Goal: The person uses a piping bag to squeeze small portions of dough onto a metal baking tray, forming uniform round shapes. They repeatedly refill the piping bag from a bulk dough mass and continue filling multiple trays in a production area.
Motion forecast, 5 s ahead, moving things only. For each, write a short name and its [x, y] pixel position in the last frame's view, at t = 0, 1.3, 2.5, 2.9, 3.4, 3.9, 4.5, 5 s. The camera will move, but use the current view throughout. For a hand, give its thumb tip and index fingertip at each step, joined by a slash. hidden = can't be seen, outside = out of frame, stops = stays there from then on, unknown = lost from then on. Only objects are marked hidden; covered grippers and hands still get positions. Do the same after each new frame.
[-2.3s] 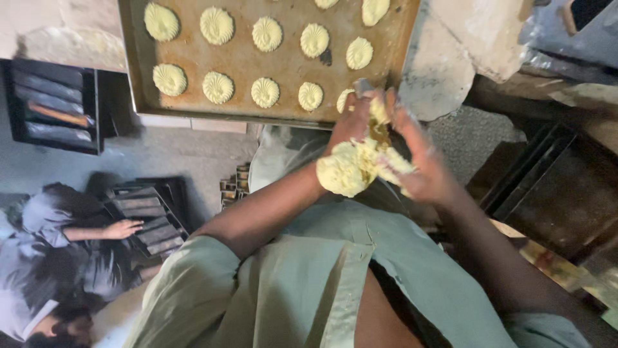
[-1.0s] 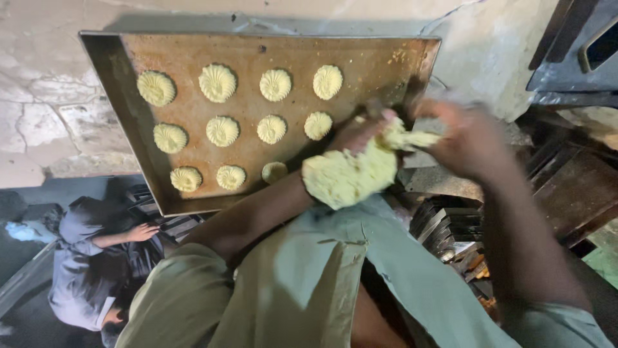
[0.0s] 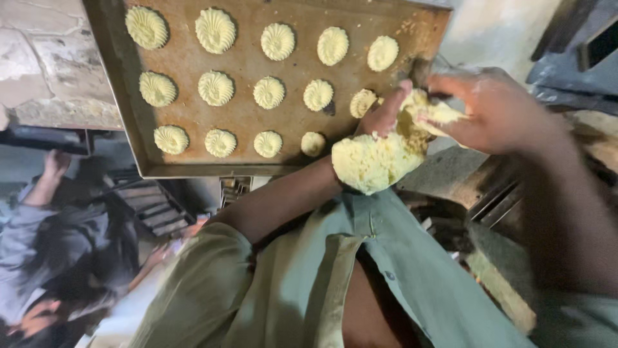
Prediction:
metal baking tray: [266, 85] [267, 84] [278, 90] [278, 90] [271, 88] [354, 288] outside outside
lump of yellow dough: [379, 157] [196, 168] [292, 177] [308, 207] [213, 199] [263, 201] [269, 215] [246, 186]
small metal piping nozzle: [417, 73] [240, 98] hidden [365, 159] [297, 154] [333, 204] [331, 221] [318, 158]
left hand: [402, 87]/[431, 100] [242, 115]/[266, 112] [345, 142]/[356, 140] [356, 167]/[375, 195] [287, 186]/[301, 167] [321, 212]/[322, 206] [325, 225]/[316, 225] [313, 172]/[311, 174]
right hand: [442, 108]/[437, 84] [344, 162]/[390, 103] [355, 151]/[345, 90] [365, 182]/[391, 127] [349, 146]/[352, 145] [289, 324]/[301, 329] outside [383, 267]/[395, 274]

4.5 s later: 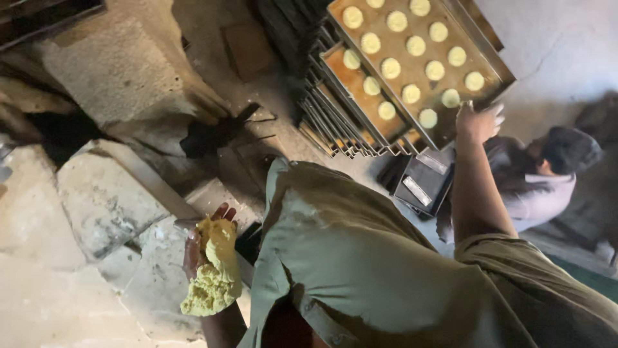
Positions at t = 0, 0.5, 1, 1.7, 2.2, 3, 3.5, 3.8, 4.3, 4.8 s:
metal baking tray: [420, 53] [385, 25] hidden hidden hidden hidden hidden hidden hidden hidden
metal baking tray: hidden hidden outside outside outside [96, 272] [136, 234] [170, 248] [156, 288] [156, 288]
lump of yellow dough: [214, 271] [214, 292] [288, 291] outside outside [275, 343] [301, 304] [274, 305] [194, 307] [213, 286]
small metal piping nozzle: [186, 225] [167, 269] [255, 329] outside outside hidden hidden hidden [172, 336] [196, 304]
left hand: [188, 233]/[211, 212] [174, 267]/[188, 248] [244, 324]/[245, 312] outside outside outside/[227, 345] outside/[265, 323] [251, 343]/[233, 315] [173, 341]/[167, 316] [188, 314]/[187, 288]
right hand: [468, 92]/[493, 93] [211, 67]/[205, 38] [140, 275]/[129, 282] outside outside [200, 299]/[194, 307] [33, 204]/[14, 204] [87, 222]/[61, 234] [180, 332]/outside [178, 298]/[182, 306]

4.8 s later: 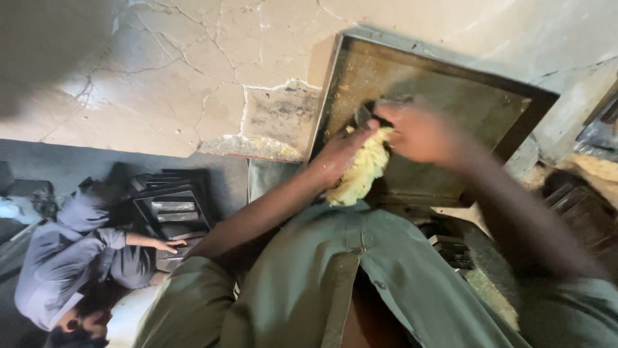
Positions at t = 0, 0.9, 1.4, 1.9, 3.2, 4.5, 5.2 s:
lump of yellow dough: [361, 166] [378, 165] [375, 194] [359, 206] [415, 163] [390, 208] [385, 201]
small metal piping nozzle: [364, 116] [356, 114] [355, 147] [332, 150] [401, 104] [375, 164] [367, 166]
left hand: [375, 121]/[381, 125] [362, 116]/[382, 123] [356, 146]/[375, 155] [335, 168]/[357, 166] [410, 102]/[429, 121] [383, 167]/[394, 170] [370, 180]/[385, 171]
right hand: [394, 134]/[383, 116] [381, 134]/[376, 119] [379, 157]/[367, 145] [338, 164]/[340, 155] [434, 105]/[422, 93] [404, 185]/[390, 159] [404, 223]/[400, 187]

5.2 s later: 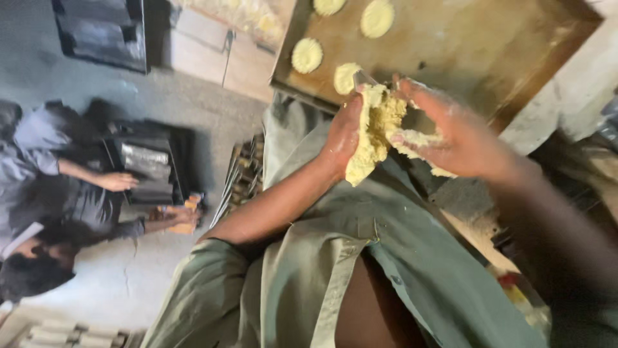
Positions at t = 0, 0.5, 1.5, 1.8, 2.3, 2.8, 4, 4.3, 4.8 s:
lump of yellow dough: [375, 130] [430, 143] [459, 100] [434, 113] [420, 141] [409, 150] [443, 147] [480, 103] [479, 122]
small metal piping nozzle: [361, 80] [437, 85] [453, 26] [433, 55] [412, 79] [398, 96] [453, 94] [490, 39] [478, 56]
left hand: [361, 97]/[381, 94] [429, 89]/[447, 107] [457, 27]/[475, 51] [440, 65]/[447, 89] [422, 79]/[435, 98] [403, 101]/[415, 112] [460, 96]/[469, 116] [498, 44]/[499, 73] [493, 52]/[493, 89]
right hand: [393, 139]/[396, 88] [454, 131]/[474, 86] [463, 40]/[466, 18] [461, 75]/[456, 54] [429, 87]/[426, 67] [421, 116]/[418, 103] [480, 110]/[483, 85] [513, 72]/[512, 57] [498, 67]/[498, 51]

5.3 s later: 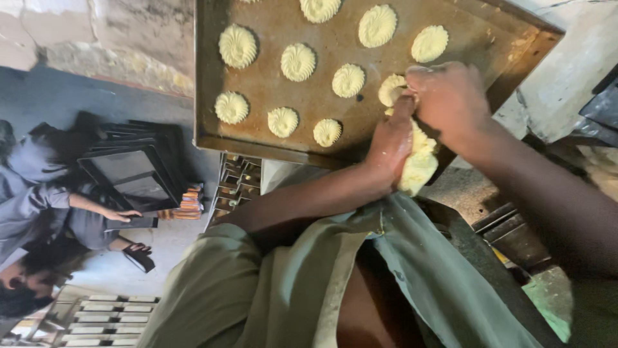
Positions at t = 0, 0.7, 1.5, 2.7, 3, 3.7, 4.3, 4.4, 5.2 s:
lump of yellow dough: [418, 159] [392, 188] [404, 187] [427, 159] [473, 125] [440, 168] [427, 193] [430, 188] [427, 164]
small metal piping nozzle: [401, 95] [375, 132] hidden [445, 114] [467, 72] [429, 116] [422, 155] [418, 151] [416, 125]
left hand: [408, 96]/[426, 115] [385, 135]/[399, 142] [412, 131]/[428, 149] [455, 122]/[460, 128] [469, 85]/[483, 89] [447, 116]/[458, 127] [435, 154]/[446, 160] [432, 155]/[443, 160] [422, 138]/[440, 135]
right hand: [414, 101]/[419, 96] [400, 142]/[399, 132] [421, 203]/[454, 165] [459, 144]/[466, 128] [492, 98]/[495, 81] [453, 125]/[457, 118] [450, 180]/[446, 161] [448, 179]/[446, 162] [452, 210]/[455, 169]

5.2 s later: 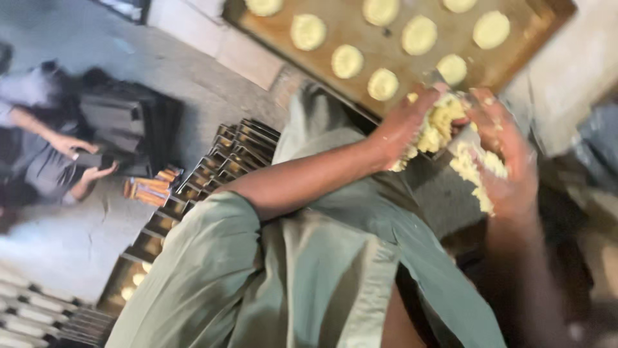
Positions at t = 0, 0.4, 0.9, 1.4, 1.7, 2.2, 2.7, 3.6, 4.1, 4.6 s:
lump of yellow dough: [436, 126] [362, 108] [308, 75] [261, 29] outside outside [203, 14] [182, 44] [172, 58] [231, 40]
small metal piping nozzle: [435, 80] [343, 59] [293, 9] outside outside outside outside outside outside outside
left hand: [439, 89]/[453, 101] [354, 59]/[365, 61] [290, 40]/outside outside outside outside outside outside outside outside
right hand: [461, 152]/[471, 108] [377, 140]/[391, 77] [238, 88]/outside [182, 36]/outside outside outside [184, 66]/outside outside [154, 63]/outside [144, 16]/outside

